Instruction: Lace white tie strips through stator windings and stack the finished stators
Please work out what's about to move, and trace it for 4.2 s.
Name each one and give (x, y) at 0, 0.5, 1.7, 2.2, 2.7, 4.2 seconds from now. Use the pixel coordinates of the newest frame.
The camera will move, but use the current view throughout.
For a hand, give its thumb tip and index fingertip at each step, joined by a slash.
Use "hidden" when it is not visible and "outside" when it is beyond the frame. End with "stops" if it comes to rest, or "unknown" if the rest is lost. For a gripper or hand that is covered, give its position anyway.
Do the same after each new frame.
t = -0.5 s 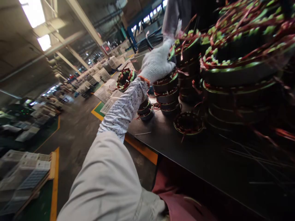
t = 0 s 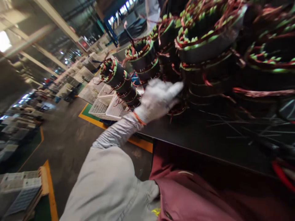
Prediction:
copper-wound stator: (177, 107) (187, 122) (202, 128) (205, 128) stops
white tie strip: hidden hidden hidden hidden (222, 159) (214, 146)
left hand: (173, 94)/(175, 77) (183, 127)/(188, 117) (191, 140)/(195, 136) (197, 141)/(205, 136) (202, 144)/(211, 134) (208, 140)/(218, 140)

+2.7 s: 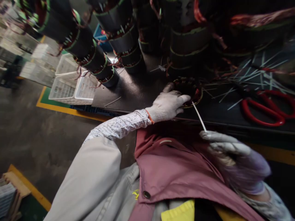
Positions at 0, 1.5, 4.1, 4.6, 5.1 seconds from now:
copper-wound stator: (187, 92) (185, 92) (192, 97) (194, 96) (195, 94)
white tie strip: (200, 118) (193, 108) (262, 106) stops
left hand: (181, 110)/(189, 98) (186, 104)/(195, 103) (185, 110)/(191, 107) (187, 109)/(196, 104) (189, 108)/(199, 102)
right hand: (209, 149)/(210, 150) (189, 107)/(190, 111) unknown

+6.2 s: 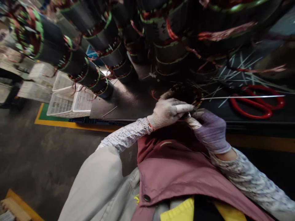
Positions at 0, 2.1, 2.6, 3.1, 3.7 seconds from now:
white tie strip: (189, 115) (204, 117) (193, 126) (195, 121) (192, 123)
left hand: (186, 111)/(193, 109) (171, 112)/(186, 106) (185, 111)/(188, 105) (184, 112)/(193, 101) (184, 111)/(192, 100)
right hand: (188, 119)/(189, 120) (212, 150)/(207, 143) (203, 151)/(198, 146) (201, 145)/(197, 142) (201, 145)/(197, 141)

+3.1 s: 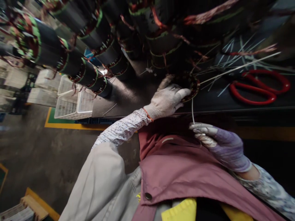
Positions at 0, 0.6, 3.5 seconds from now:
red-handled scissors: (252, 87) (252, 87) (196, 120)
copper-wound stator: (184, 86) (185, 87) (164, 98)
white tie strip: (193, 112) (190, 114) (191, 100)
left hand: (181, 103)/(189, 92) (181, 103)/(188, 91) (165, 112)/(166, 103)
right hand: (198, 135)/(194, 131) (198, 134)/(194, 130) (192, 119)/(191, 106)

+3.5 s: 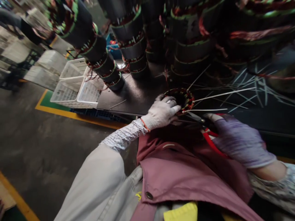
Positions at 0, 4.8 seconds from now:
red-handled scissors: (210, 130) (291, 107)
copper-wound stator: (179, 103) (118, 94)
left hand: (177, 117)/(179, 108) outside
right hand: (205, 129)/(205, 116) (226, 106)/(214, 103)

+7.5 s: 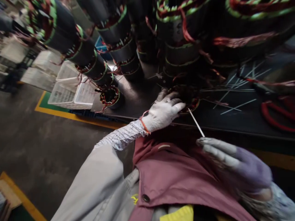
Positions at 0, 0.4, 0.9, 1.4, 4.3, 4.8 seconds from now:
copper-wound stator: (184, 99) (185, 98) (184, 100) (184, 97) (192, 103) (197, 102)
white tie strip: (197, 123) (192, 127) (188, 112) (189, 114) (260, 105) (260, 105)
left hand: (177, 113)/(185, 106) (181, 113)/(188, 100) (183, 109)/(188, 94) (185, 109)/(192, 110) (179, 112)/(190, 110) (188, 114)/(201, 108)
right hand: (213, 152)/(204, 144) (203, 159)/(200, 151) (188, 119)/(189, 115) (187, 112)/(188, 115) (211, 157)/(206, 150) (210, 162)/(208, 153)

